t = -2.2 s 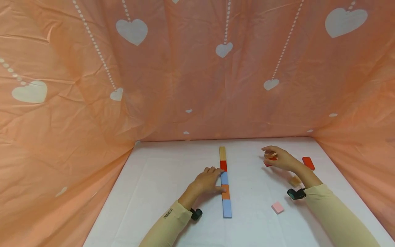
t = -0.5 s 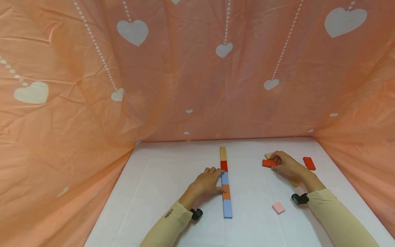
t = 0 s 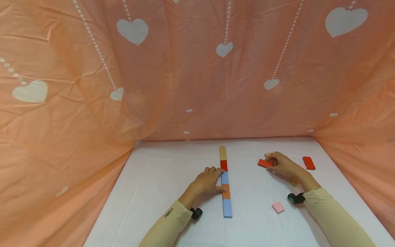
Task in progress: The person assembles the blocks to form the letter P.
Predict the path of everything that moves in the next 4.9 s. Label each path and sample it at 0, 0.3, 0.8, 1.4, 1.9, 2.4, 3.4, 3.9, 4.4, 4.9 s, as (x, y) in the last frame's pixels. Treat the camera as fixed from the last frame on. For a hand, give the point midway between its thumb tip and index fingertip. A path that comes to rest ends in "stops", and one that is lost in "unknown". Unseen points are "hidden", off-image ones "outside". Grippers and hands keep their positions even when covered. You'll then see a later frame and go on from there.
red rectangular block: (265, 163) (260, 162) (246, 156) (236, 149) (232, 149) stops
right hand: (263, 166) (258, 164) (245, 157) (234, 151) (231, 150) (230, 150) (233, 149) (243, 149) (256, 150) (264, 155)

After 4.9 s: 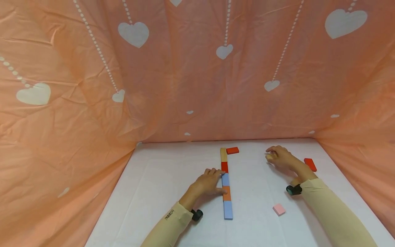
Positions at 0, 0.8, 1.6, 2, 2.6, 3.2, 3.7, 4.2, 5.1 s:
natural wood block: (270, 156) (271, 159) (259, 155) (253, 153) (246, 152) stops
right hand: (264, 156) (268, 161) (256, 156) (251, 154) (244, 152) stops

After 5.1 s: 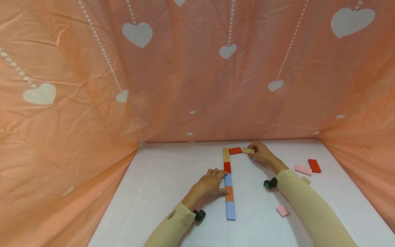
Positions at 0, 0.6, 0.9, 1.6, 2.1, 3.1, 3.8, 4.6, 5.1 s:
natural wood block: (305, 180) (305, 180) (305, 180) (305, 180) (305, 180) (303, 183) (301, 181) (281, 171) (270, 166)
right hand: (246, 152) (257, 152) (265, 155) (285, 163) (292, 172) (300, 183) (297, 183) (278, 172) (267, 167)

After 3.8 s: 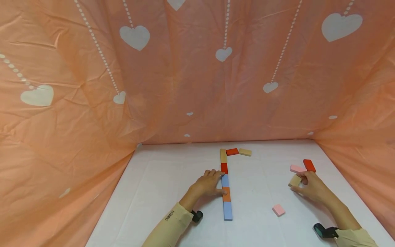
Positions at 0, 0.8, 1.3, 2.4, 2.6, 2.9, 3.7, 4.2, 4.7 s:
natural wood block: (296, 180) (277, 171) (266, 166) (255, 160) stops
right hand: (293, 183) (273, 172) (263, 167) (253, 161) (253, 162) (253, 162) (253, 161) (253, 159) (258, 166)

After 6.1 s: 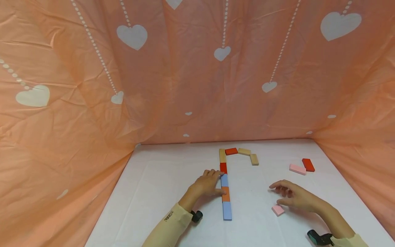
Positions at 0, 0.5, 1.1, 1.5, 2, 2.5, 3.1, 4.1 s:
small pink square block: (278, 209) (278, 209) (277, 208) (271, 203) (260, 189) (247, 176) (237, 172) (231, 171)
right hand: (271, 196) (274, 207) (275, 210) (269, 205) (258, 191) (245, 179) (234, 174) (229, 173)

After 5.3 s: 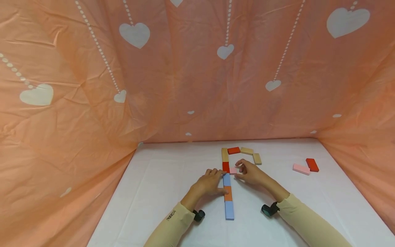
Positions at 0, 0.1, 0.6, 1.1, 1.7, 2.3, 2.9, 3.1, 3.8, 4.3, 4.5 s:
long pink rectangular block: (301, 169) (301, 169) (301, 169) (301, 169) (301, 169) (301, 169) (299, 171) (298, 170) (287, 168) (274, 168) (270, 168)
right hand: (233, 172) (235, 173) (251, 173) (273, 170) (293, 168) (298, 168) (297, 171) (298, 172) (286, 170) (274, 171) (269, 171)

